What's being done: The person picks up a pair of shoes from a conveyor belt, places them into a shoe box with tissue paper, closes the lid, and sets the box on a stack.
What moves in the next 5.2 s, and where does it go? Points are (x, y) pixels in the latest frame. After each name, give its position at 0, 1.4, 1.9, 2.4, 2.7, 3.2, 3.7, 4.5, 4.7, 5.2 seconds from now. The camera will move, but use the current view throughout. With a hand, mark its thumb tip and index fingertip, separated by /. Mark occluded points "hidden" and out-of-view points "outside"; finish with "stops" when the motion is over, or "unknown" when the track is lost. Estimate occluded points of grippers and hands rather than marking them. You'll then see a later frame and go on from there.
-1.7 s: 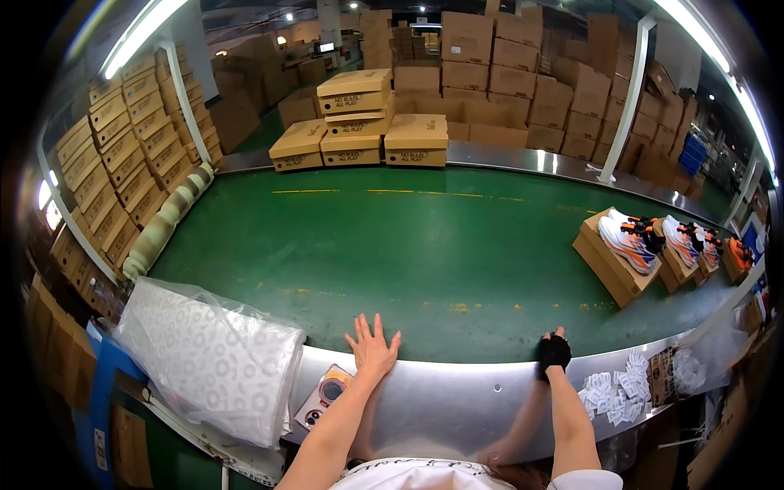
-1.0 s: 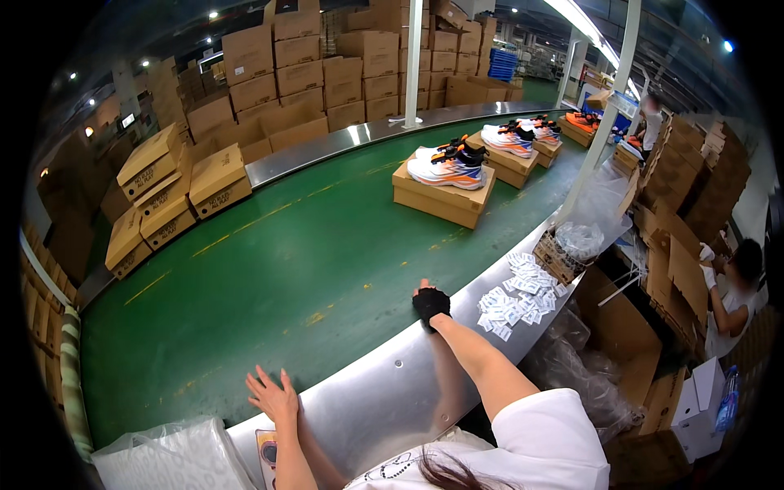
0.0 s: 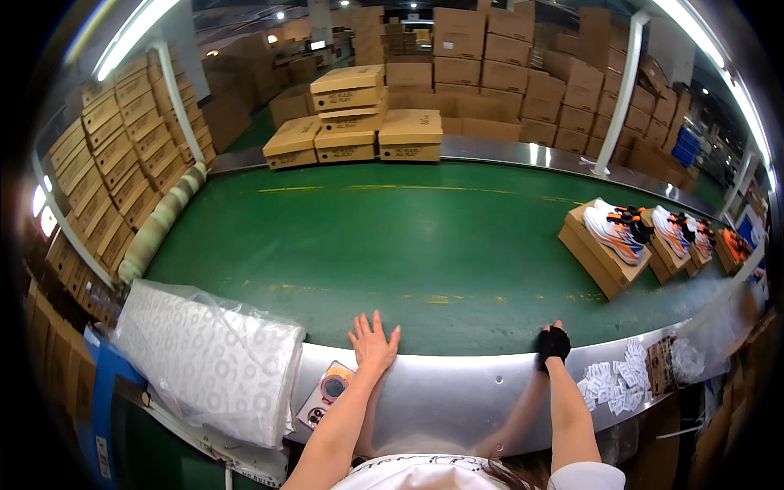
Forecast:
brown cardboard shoe box: (603, 254) (603, 254) (603, 254) (591, 251) (583, 255) (528, 294) (528, 294) (528, 294) (525, 284) (509, 291)
white, orange and blue sneaker: (614, 234) (614, 234) (614, 234) (614, 234) (614, 234) (512, 259) (478, 312) (428, 433) (426, 424) (426, 424)
white, orange and blue sneaker: (626, 218) (626, 218) (626, 218) (626, 218) (626, 218) (552, 252) (519, 284) (438, 381) (458, 390) (443, 387)
left hand: (396, 330)/(372, 313) (398, 332)/(374, 315) (396, 331)/(373, 314) (386, 336)/(368, 317) (384, 338)/(363, 321) (384, 323)/(359, 305) (424, 307)/(408, 272) (432, 374)/(429, 361) (450, 371)/(438, 370) (405, 318)/(395, 313)
right hand: (547, 327)/(553, 327) (548, 326)/(554, 329) (547, 329)/(550, 331) (614, 279)/(612, 290) (581, 278)/(581, 289) (524, 292)/(536, 269) (500, 323)/(514, 308) (465, 421)/(473, 406) (497, 335)/(504, 306) (585, 313)/(584, 306)

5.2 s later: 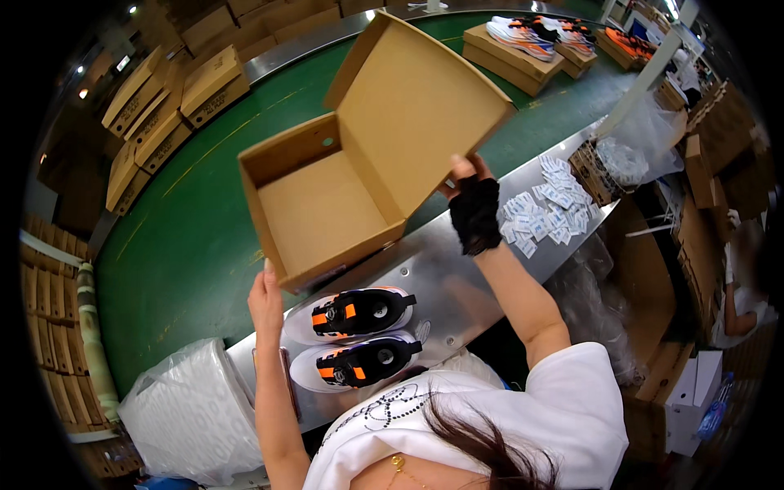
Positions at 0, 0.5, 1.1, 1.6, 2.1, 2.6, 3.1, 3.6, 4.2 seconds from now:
white, orange and blue sneaker: (355, 364) (355, 364) (355, 364) (355, 364) (355, 364) (355, 364) (347, 362) (283, 184) hidden
small white desiccant packet: hidden hidden (512, 206) (317, 238) hidden hidden hidden hidden hidden
patterned white tissue paper sheet: hidden hidden (194, 417) (194, 421) (195, 304) (330, 174) (363, 148) (282, 195) (321, 180)
left hand: (273, 269)/(268, 267) (234, 310)/(234, 301) (220, 423)/(207, 421) (179, 435)/(181, 437) (212, 226)/(213, 218) (251, 265)/(225, 261) (272, 265)/(281, 265) (191, 277)/(192, 274) (302, 221)/(304, 215)
right hand: (455, 158)/(455, 149) (512, 224)/(518, 213) (519, 200)/(522, 194) (341, 279)/(331, 261) (267, 259)/(264, 214) (506, 103)/(523, 83) (404, 363)/(396, 359) (309, 208)/(327, 201) (360, 215)/(356, 185)

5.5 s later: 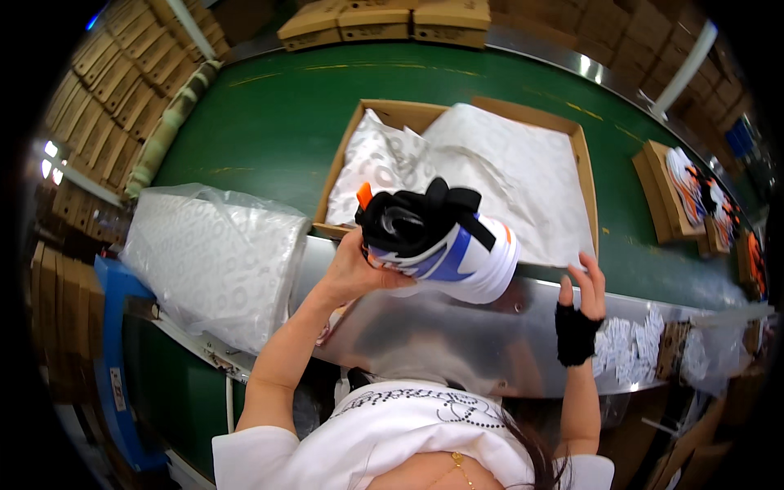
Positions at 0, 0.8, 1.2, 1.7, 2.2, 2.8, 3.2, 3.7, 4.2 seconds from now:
brown cardboard shoe box: (447, 178) (447, 178) (447, 178) (447, 178) (439, 160) (419, 167) (453, 177) (455, 164) (426, 226)
white, orange and blue sneaker: (439, 245) (486, 333) (484, 355) (394, 155) (456, 163) hidden hidden hidden hidden
left hand: (416, 280)/(408, 230) (428, 347)/(437, 296) (421, 386)/(448, 329) (380, 137)/(389, 154) (351, 143)/(364, 146) (365, 176)/(370, 187) (317, 156)/(390, 176) (321, 158)/(387, 169) (343, 177)/(391, 196)
right hand: (569, 279)/(574, 268) (494, 269)/(494, 244) (474, 277)/(474, 282) (457, 312)/(450, 295) (492, 214)/(511, 171) (466, 221)/(448, 199) (501, 166)/(477, 120) (498, 157)/(470, 107) (492, 256)/(463, 216)

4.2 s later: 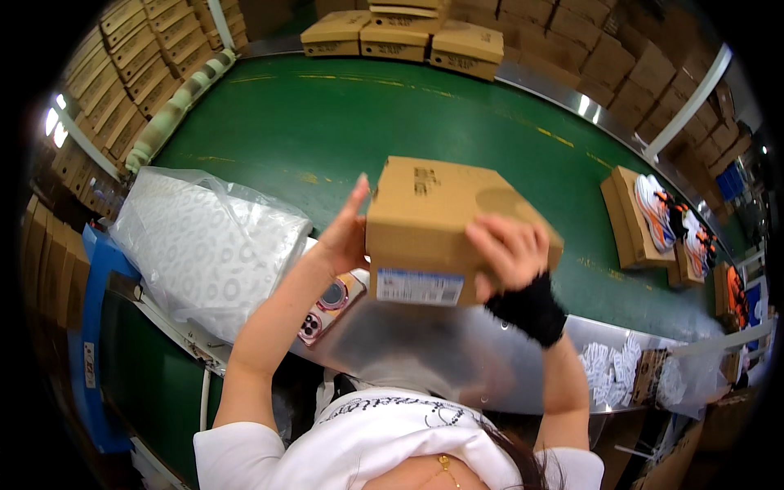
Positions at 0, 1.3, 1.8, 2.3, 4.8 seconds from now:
left hand: (365, 183)/(402, 209) (187, 307)/(217, 293) (218, 308)/(246, 298) (233, 301)/(262, 292) unknown

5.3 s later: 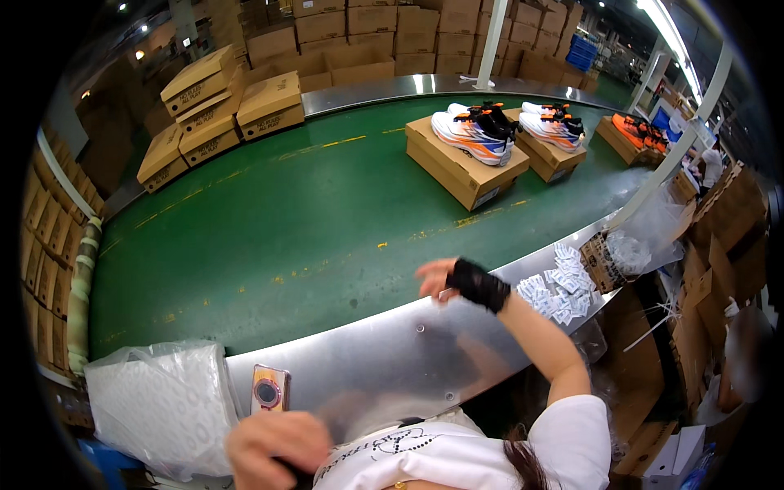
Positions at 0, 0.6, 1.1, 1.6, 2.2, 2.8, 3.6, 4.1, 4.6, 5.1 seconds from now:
brown cardboard shoe box: (464, 167) (450, 179) (377, 232) (377, 232) (377, 232) (390, 218) (373, 231) stops
white, orange and blue sneaker: (470, 138) (470, 138) (389, 194) (298, 370) (345, 400) (364, 402) stops
white, orange and blue sneaker: (483, 120) (483, 120) (424, 170) (298, 324) (341, 354) (360, 358) stops
small white desiccant packet: hidden hidden hidden hidden hidden hidden hidden (370, 267) (301, 299) (301, 299)
small white desiccant packet: hidden hidden hidden hidden hidden hidden hidden (375, 240) (458, 327) (445, 333)
patterned white tissue paper sheet: hidden hidden hidden hidden hidden hidden hidden (164, 404) (172, 410) (157, 339)
left hand: (247, 445)/(248, 458) (363, 428)/(382, 416) (349, 434)/(364, 417) (279, 317)/(269, 297) (307, 334)/(309, 322) (341, 313)/(316, 285) (318, 309)/(316, 304) (193, 417)/(178, 414) (182, 414)/(183, 416) (171, 276)/(178, 280)
right hand: (433, 274)/(418, 273) (444, 198)/(445, 209) (415, 223)/(425, 194) (369, 336)/(392, 307) (407, 414)/(396, 388) (390, 273)/(396, 239) (510, 315)/(511, 309) (394, 235)/(393, 231) (464, 313)/(469, 310) (340, 317)/(331, 264)

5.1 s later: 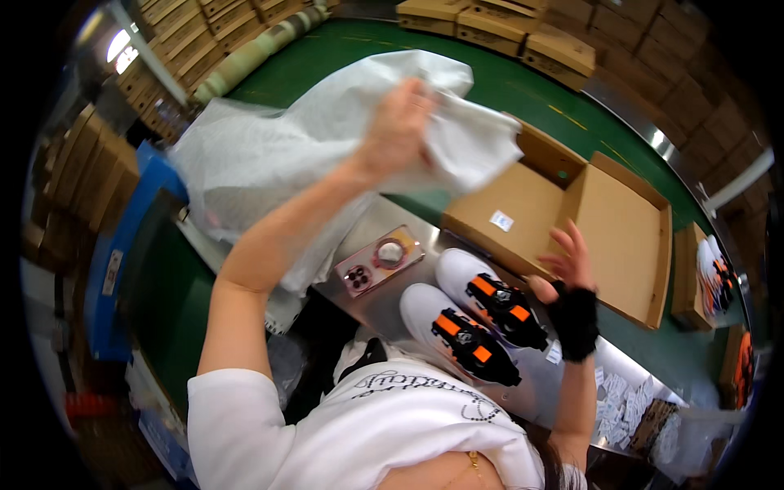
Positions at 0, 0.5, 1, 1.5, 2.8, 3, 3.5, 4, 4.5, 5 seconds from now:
brown cardboard shoe box: (570, 220) (570, 220) (570, 220) (570, 220) (570, 220) (570, 220) (570, 220) (570, 220) (495, 155) (495, 172)
white, orange and blue sneaker: (459, 336) (459, 336) (459, 336) (529, 200) hidden hidden hidden hidden hidden hidden
white, orange and blue sneaker: (492, 300) (492, 300) (492, 300) (492, 300) (492, 300) (487, 305) (502, 259) (514, 174) (480, 210) hidden
patterned white tissue paper sheet: (355, 129) (544, 195) (579, 227) (562, 189) (559, 195) (556, 190) (556, 190) (556, 190) (556, 190) hidden
left hand: (435, 95)/(430, 105) (482, 199)/(481, 164) (456, 199)/(440, 203) (446, 130)/(418, 106) (491, 205)/(507, 169) (498, 233)/(508, 178) (467, 277)/(475, 229) (517, 163)/(509, 180) (422, 118)/(426, 131) (444, 145)/(456, 165)
right hand: (538, 271)/(568, 226) (689, 293)/(696, 300) (526, 363)/(539, 353) (547, 261)/(550, 269) (534, 347)/(540, 333) (529, 337)/(527, 327) (554, 276)/(531, 289) (554, 280)/(550, 274) (543, 218)/(547, 181) (543, 226)/(532, 192)

